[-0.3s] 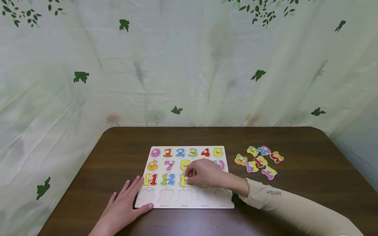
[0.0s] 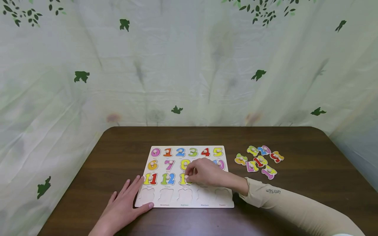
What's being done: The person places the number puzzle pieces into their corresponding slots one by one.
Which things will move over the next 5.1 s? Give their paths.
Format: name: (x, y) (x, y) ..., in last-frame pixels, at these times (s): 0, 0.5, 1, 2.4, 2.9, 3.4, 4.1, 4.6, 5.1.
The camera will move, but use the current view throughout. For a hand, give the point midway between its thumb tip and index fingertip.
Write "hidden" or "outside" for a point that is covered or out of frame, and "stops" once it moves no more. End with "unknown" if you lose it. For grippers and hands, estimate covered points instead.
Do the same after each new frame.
pink-yellow number 14 puzzle piece: (269, 172) (269, 172) (269, 172) (269, 172) (269, 172) (269, 173) (267, 171) (255, 170) (237, 173)
right hand: (181, 179) (180, 179) (189, 169) (249, 160) (264, 168) (263, 171) (261, 171) (250, 172) (233, 172)

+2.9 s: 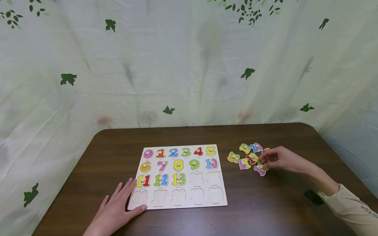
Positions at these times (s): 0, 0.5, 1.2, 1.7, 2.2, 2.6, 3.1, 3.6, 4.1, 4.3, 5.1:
pink-yellow number 14 puzzle piece: (260, 169) (259, 169) (258, 167) (246, 167) (229, 171) (216, 170) (201, 174) (195, 178) stops
right hand: (256, 164) (255, 167) (252, 168) (242, 169) (225, 170) (212, 171) (197, 175) (190, 179) (192, 179) (192, 179) (206, 176)

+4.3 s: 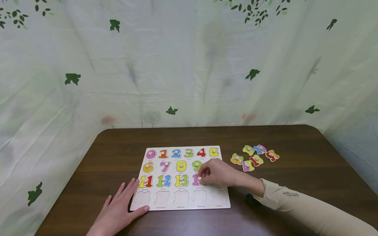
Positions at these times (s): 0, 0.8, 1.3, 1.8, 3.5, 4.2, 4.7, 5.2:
orange-red number 15 puzzle piece: (272, 155) (272, 155) (272, 155) (272, 156) (267, 153) (231, 174) (218, 180) (216, 180)
right hand: (194, 180) (209, 177) (231, 168) (261, 151) (262, 154) (228, 174) (214, 181) (212, 181)

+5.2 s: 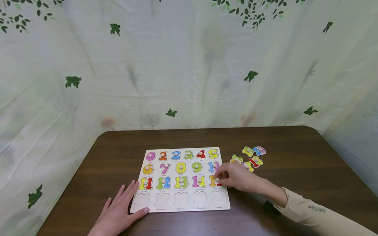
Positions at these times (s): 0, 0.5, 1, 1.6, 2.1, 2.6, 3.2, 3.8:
green-orange number 16 puzzle piece: (236, 159) (236, 159) (236, 159) (236, 159) (236, 159) (236, 161) (233, 162) (204, 175)
right hand: (211, 182) (217, 175) (239, 161) (245, 161) (241, 167) (233, 161) (228, 163) (199, 175)

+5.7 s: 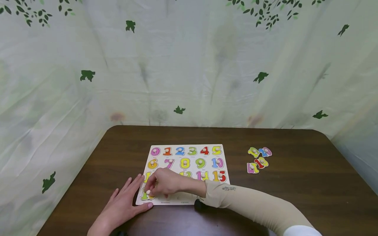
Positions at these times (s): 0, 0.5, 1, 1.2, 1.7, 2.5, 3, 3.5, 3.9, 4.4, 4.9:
yellow-pink number 17 puzzle piece: (253, 168) (253, 168) (253, 168) (253, 168) (253, 168) (253, 168) (253, 168) (253, 170) (250, 170) (242, 170) (227, 172)
right hand: (144, 193) (144, 193) (153, 181) (160, 179) (187, 183) (235, 162) (249, 165) (247, 169) (245, 171) (237, 170) (222, 172)

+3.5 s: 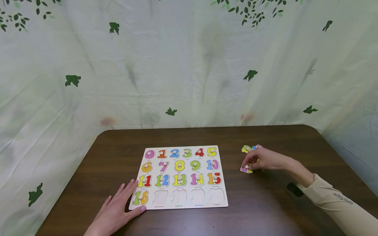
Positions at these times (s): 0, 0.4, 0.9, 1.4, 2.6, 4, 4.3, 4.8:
yellow-pink number 17 puzzle piece: (246, 168) (243, 169) (236, 170) (220, 172) (162, 194) (159, 197) stops
right hand: (241, 168) (239, 170) (232, 170) (216, 173) (158, 194) (155, 196) (156, 193) (177, 186)

